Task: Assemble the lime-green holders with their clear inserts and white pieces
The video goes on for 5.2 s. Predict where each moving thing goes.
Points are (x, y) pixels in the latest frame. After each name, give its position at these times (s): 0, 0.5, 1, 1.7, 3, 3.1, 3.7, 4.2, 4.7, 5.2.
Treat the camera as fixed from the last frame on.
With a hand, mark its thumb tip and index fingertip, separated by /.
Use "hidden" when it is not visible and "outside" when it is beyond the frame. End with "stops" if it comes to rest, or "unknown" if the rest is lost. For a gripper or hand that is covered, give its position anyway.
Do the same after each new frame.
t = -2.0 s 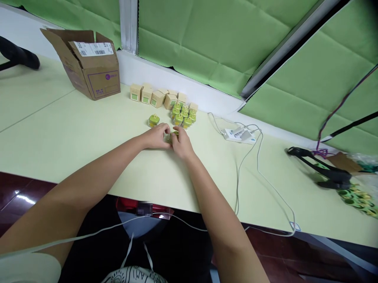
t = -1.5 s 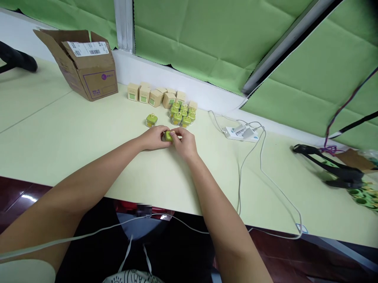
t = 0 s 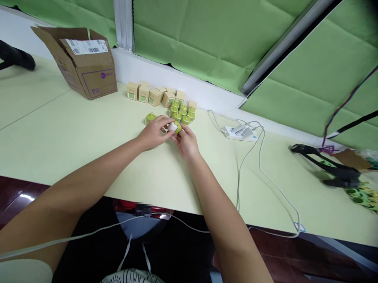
lime-green holder: (178, 128) (176, 130) (176, 129) (177, 129) (173, 128) (172, 128) (171, 132) (172, 131) (172, 133) (176, 136)
small white piece: (172, 127) (170, 129) (168, 131) (171, 129) (163, 128) stops
left hand: (172, 132)/(176, 122) (173, 132)/(178, 127) (171, 132)/(173, 130) (172, 133)/(177, 127) (169, 130)/(172, 128) (170, 130)/(171, 129) (169, 135)/(170, 133) (171, 133)/(170, 132) (171, 134)/(169, 133) (168, 135)/(167, 135)
right hand: (178, 127)/(179, 124) (172, 122)/(171, 125) (169, 124)/(168, 128) (174, 123)/(175, 126) (174, 127)/(173, 126) (174, 127)/(174, 126) (173, 134)/(176, 132) (175, 132)/(176, 130) (173, 128)/(175, 130) (173, 132)/(174, 129)

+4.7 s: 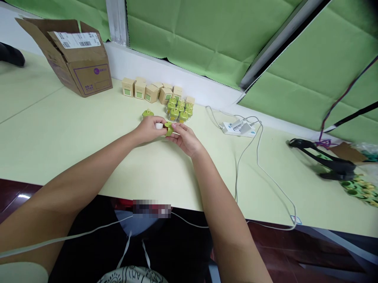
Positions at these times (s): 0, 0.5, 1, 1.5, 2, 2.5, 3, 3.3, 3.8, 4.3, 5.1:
lime-green holder: (168, 129) (172, 132) (177, 132) (168, 131) (168, 133) (168, 133) (168, 133) (168, 133) (168, 133) (167, 133) (168, 120)
small white piece: (159, 126) (159, 126) (158, 129) (156, 125) (158, 125) (160, 128) (161, 128) (156, 130) (156, 132) (154, 135) (154, 135)
left hand: (167, 131)/(166, 130) (165, 131)/(164, 132) (164, 133)/(161, 133) (161, 129)/(159, 129) (167, 128)/(163, 129) (162, 134)/(165, 130) (162, 134)/(163, 128) (159, 134)/(159, 129) (162, 133)/(160, 129) (154, 124)/(153, 128) (162, 113)/(154, 118)
right hand: (169, 124)/(171, 126) (169, 129)/(171, 125) (169, 130)/(177, 132) (167, 135)/(168, 136) (169, 127)/(168, 128) (181, 126)/(178, 124) (184, 127)/(180, 125) (183, 127)/(178, 127) (178, 128)/(178, 126) (172, 131)/(168, 130) (168, 126)/(166, 127)

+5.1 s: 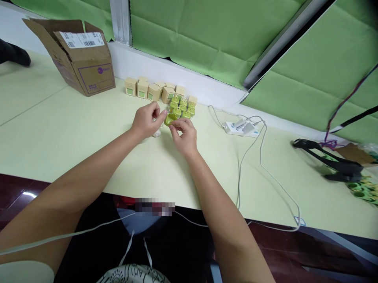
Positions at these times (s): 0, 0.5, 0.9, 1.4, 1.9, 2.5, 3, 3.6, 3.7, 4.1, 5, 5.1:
lime-green holder: (171, 119) (168, 118) (166, 119) (165, 118) (166, 118) (167, 123) (168, 126) (168, 127) (168, 127) (166, 129) stops
left hand: (165, 113)/(157, 117) (165, 105)/(158, 117) (167, 105)/(163, 120) (167, 103)/(161, 120) (168, 104)/(161, 120) (172, 109)/(163, 124) (176, 113)/(165, 126) (174, 114)/(165, 127) (174, 115)/(165, 127) (173, 116)/(164, 127) (174, 118)/(166, 129) (174, 117)/(166, 128)
right hand: (170, 125)/(168, 126) (169, 124)/(168, 124) (167, 126)/(164, 123) (170, 124)/(167, 121) (170, 122)/(167, 119) (170, 126)/(165, 126) (169, 126)/(163, 127) (169, 127)/(163, 131) (170, 128)/(163, 130) (170, 131)/(160, 128) (171, 127)/(164, 129) (170, 125)/(165, 128)

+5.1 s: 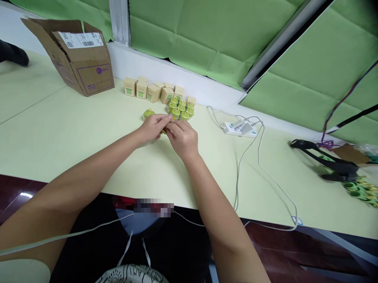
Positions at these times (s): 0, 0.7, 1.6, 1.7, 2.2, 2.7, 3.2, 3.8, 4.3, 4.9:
lime-green holder: (165, 130) (167, 131) (170, 126) (171, 124) (170, 124) (172, 123) (173, 121) (175, 122) (173, 123) (155, 110)
left hand: (173, 117)/(165, 128) (176, 123)/(162, 133) (175, 122)/(169, 129) (174, 125)/(172, 123) (165, 128)/(169, 126) (166, 127)/(171, 125) (169, 127)/(174, 120) (172, 130)/(177, 115) (172, 129)/(182, 114) (161, 115)/(161, 99)
right hand: (168, 125)/(164, 128) (167, 131)/(168, 129) (169, 128)/(170, 127) (171, 126)/(173, 126) (171, 127)/(173, 126) (172, 126)/(173, 125) (174, 124)/(177, 123) (174, 121)/(177, 123) (170, 121)/(171, 125) (154, 135)/(156, 129)

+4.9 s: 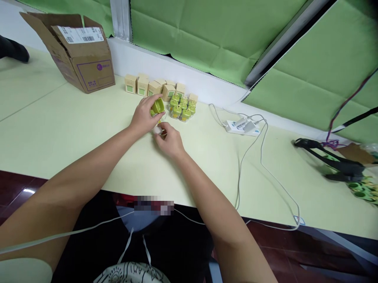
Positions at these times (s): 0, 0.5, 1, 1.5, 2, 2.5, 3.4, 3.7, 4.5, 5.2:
lime-green holder: (157, 107) (165, 117) (165, 120) (165, 122) (166, 123) (165, 125) (164, 119) (166, 122) (168, 119) (170, 121)
small white piece: (158, 130) (175, 116) (172, 118) (171, 121) (169, 121) (169, 121) (170, 118) (172, 120) (168, 119) (169, 121)
left hand: (163, 113)/(163, 96) (168, 123)/(173, 109) (168, 124)/(176, 111) (169, 128)/(175, 112) (168, 129)/(173, 114) (171, 128)/(174, 116) (176, 126)/(177, 115) (177, 128)/(181, 114) (174, 126)/(172, 112) (171, 128)/(172, 117)
right hand: (156, 133)/(157, 126) (174, 119)/(179, 113) (169, 121)/(175, 115) (166, 124)/(170, 117) (167, 121)/(171, 120) (167, 123)/(170, 120) (177, 116)/(180, 116) (172, 119)/(173, 117) (176, 116)/(175, 116) (180, 118)/(179, 116)

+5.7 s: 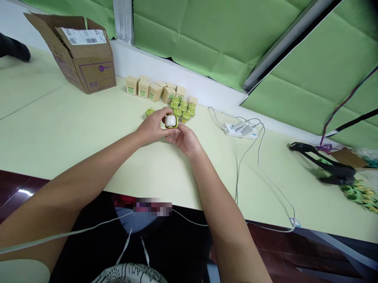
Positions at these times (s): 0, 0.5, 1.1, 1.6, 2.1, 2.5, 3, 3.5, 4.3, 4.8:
lime-green holder: (171, 122) (178, 122) (173, 122) (172, 124) (183, 122) (181, 123) (180, 122) (173, 128) (169, 134) (190, 130)
clear plastic insert cup: hidden hidden hidden hidden (159, 122) (160, 120) (165, 131) (168, 136) (168, 136) (189, 133)
small white piece: (170, 120) (173, 121) (170, 124) (167, 125) (178, 121) (176, 122) (175, 123) (170, 132) hidden hidden
left hand: (177, 131)/(173, 117) (176, 123)/(180, 113) (180, 130)/(178, 121) (180, 132)/(171, 124) (152, 99)/(152, 106) (159, 128)/(164, 125) (168, 139)/(172, 124) (170, 145)/(173, 129) (169, 142)/(174, 131) (167, 139)/(170, 131)
right hand: (174, 121)/(172, 124) (177, 120)/(177, 122) (174, 121)/(176, 124) (170, 126)/(172, 127) (183, 122)/(182, 123) (185, 118)/(185, 124) (185, 118)/(183, 121) (179, 121)/(177, 124) (170, 129)/(168, 131) (194, 127)/(189, 126)

